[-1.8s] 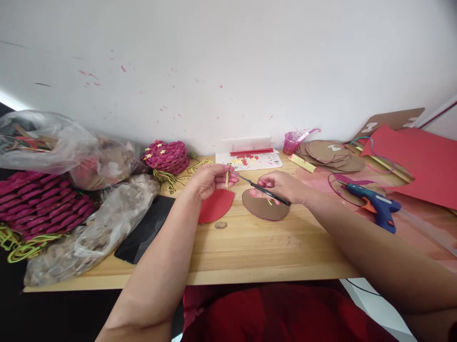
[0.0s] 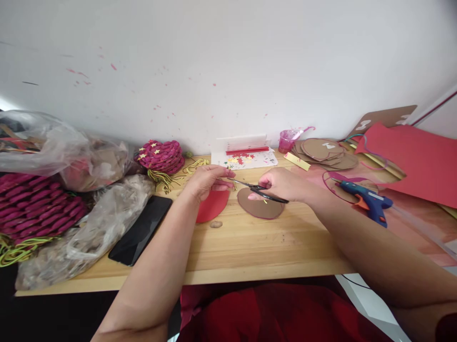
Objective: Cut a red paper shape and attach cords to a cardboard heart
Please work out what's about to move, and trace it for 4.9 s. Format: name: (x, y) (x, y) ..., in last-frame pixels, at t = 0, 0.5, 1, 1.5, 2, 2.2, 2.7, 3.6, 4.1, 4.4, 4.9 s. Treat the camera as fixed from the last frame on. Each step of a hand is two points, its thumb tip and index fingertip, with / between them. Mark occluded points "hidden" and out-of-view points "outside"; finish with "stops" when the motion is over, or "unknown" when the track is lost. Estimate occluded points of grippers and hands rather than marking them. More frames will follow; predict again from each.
black-handled scissors: (258, 190) (286, 176) (305, 179) stops
yellow cord: (230, 181) (220, 165) (228, 170) (237, 192) (232, 210) (233, 213) (232, 212) (237, 204) (246, 208) (250, 199) (256, 190)
yellow cord offcut: hidden (216, 157) (231, 162) (245, 179) (208, 113) (204, 135) (201, 134) (211, 144) stops
left hand: (232, 172)/(233, 174) (218, 162)/(218, 163) (232, 168)/(231, 171) (247, 179)/(245, 185) (251, 192)/(252, 198) (251, 197)/(253, 202) (250, 196)/(252, 202) (247, 188)/(252, 187) (259, 194)/(265, 186) (259, 189)/(262, 186) (263, 191)/(258, 194)
right hand: (248, 198)/(272, 195) (280, 183)/(298, 183) (274, 171)/(270, 165) (244, 183)/(246, 188) (206, 84)/(209, 88) (195, 113)/(199, 115) (198, 134)/(197, 134) (244, 152)/(243, 156) (257, 176)/(252, 179) (260, 176)/(257, 180) (265, 169)/(261, 174)

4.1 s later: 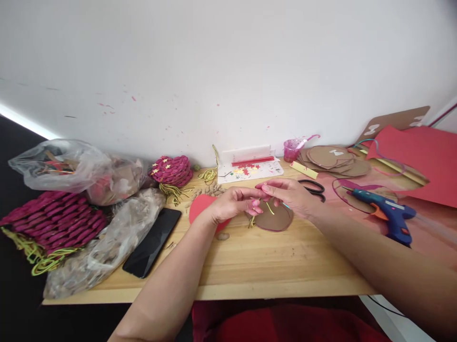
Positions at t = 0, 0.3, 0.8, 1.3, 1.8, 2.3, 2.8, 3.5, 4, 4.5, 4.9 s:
yellow cord: (252, 219) (256, 210) (261, 202) (258, 193) (264, 166) (270, 174) (273, 173) (259, 178) (261, 182) (261, 185) (260, 187)
left hand: (264, 205)/(270, 197) (264, 200)/(267, 197) (268, 202)/(264, 205) (265, 194)/(262, 197) (267, 172)/(262, 176) (272, 185)/(268, 190) (271, 186)/(268, 189) (260, 178)/(258, 178) stops
right hand: (262, 188)/(257, 191) (264, 187)/(262, 191) (268, 180)/(266, 185) (269, 176)/(264, 185) (271, 158)/(270, 168) (263, 179)/(264, 183) (266, 174)/(270, 177) (265, 176)/(264, 180) (260, 188)/(260, 193) (261, 189)/(260, 192) (260, 192)/(262, 194)

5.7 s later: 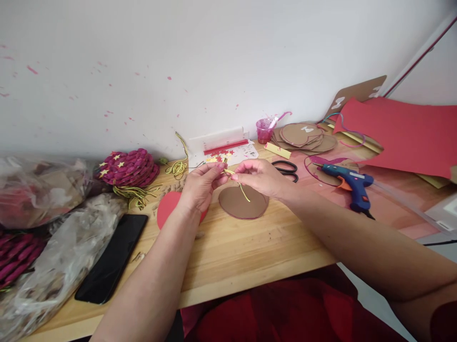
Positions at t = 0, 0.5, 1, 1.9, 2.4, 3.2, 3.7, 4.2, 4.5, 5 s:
right hand: (231, 177)/(236, 179) (231, 178)/(236, 180) (233, 178)/(236, 179) (232, 180)/(236, 180) (231, 180)/(237, 181) (233, 182)/(237, 183) (232, 183)/(235, 185) (230, 183)/(235, 186) (227, 183)/(232, 172) (225, 185)/(231, 183)

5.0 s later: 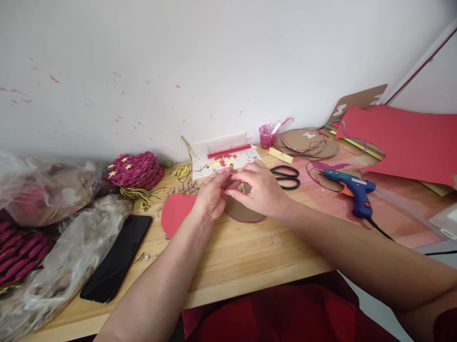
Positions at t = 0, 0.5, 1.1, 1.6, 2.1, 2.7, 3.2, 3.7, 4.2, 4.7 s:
yellow cord: (233, 172) (225, 176) (219, 172) (227, 190) (227, 169) (234, 185) (240, 182) (245, 190) (233, 179) (234, 188)
left hand: (231, 169)/(232, 169) (224, 167)/(223, 167) (221, 164)/(220, 165) (238, 180)/(235, 185) (226, 169)/(226, 172) (240, 177)/(236, 180) (238, 185)/(241, 186) (242, 186)/(247, 188) (233, 173)/(231, 178) (241, 177)/(238, 180)
right hand: (229, 188)/(234, 186) (231, 196)/(232, 199) (236, 179)/(242, 181) (231, 181)/(236, 182) (248, 182)/(248, 184) (244, 180)/(245, 182) (246, 179)/(248, 180) (241, 178)/(246, 179) (242, 175)/(245, 176) (240, 181)/(244, 183)

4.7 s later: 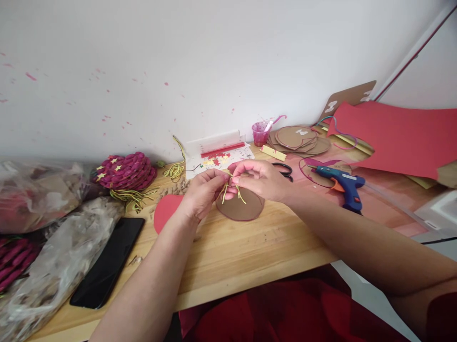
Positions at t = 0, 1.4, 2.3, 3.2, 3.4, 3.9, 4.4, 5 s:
yellow cord: (226, 187) (236, 179) (235, 174) (233, 173) (233, 175) (234, 177) (234, 179) (233, 180)
left hand: (233, 176)/(230, 179) (236, 178)/(235, 179) (238, 180)/(241, 173) (236, 179)/(240, 179) (233, 178)/(240, 181) (235, 179)/(242, 183) (235, 183)/(242, 182) (237, 186)/(244, 184)
right hand: (232, 180)/(236, 182) (235, 171)/(237, 171) (239, 163)/(242, 162) (239, 160)/(244, 159) (238, 162)/(244, 162) (238, 164)/(243, 164) (237, 166)/(242, 166) (233, 171)/(239, 171)

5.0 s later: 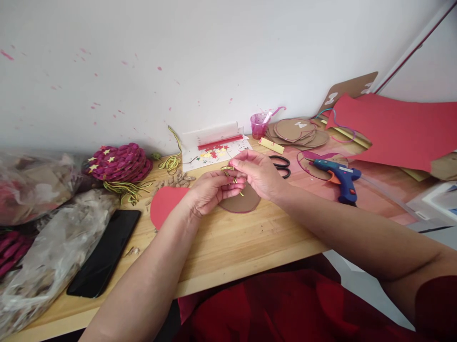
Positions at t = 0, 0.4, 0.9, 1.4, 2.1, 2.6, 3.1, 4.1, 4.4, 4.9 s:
yellow cord: (231, 172) (229, 172) (229, 174) (232, 174) (233, 174) (234, 174) (232, 171) (241, 171) (240, 179) (235, 175)
left hand: (235, 178)/(241, 176) (235, 182)/(240, 178) (236, 185)/(240, 187) (232, 185)/(246, 181) (234, 176)/(245, 178) (235, 176)/(246, 179) (237, 176)/(243, 184) (245, 184)/(247, 189) (230, 168)/(236, 160) (230, 166)/(236, 170)
right hand: (231, 162)/(237, 162) (231, 162)/(236, 162) (233, 158)/(238, 158) (237, 153)/(242, 153) (236, 152)/(242, 153) (235, 153)/(242, 155) (235, 155)/(240, 156) (241, 148)/(248, 148) (235, 156)/(241, 157) (234, 158)/(238, 158)

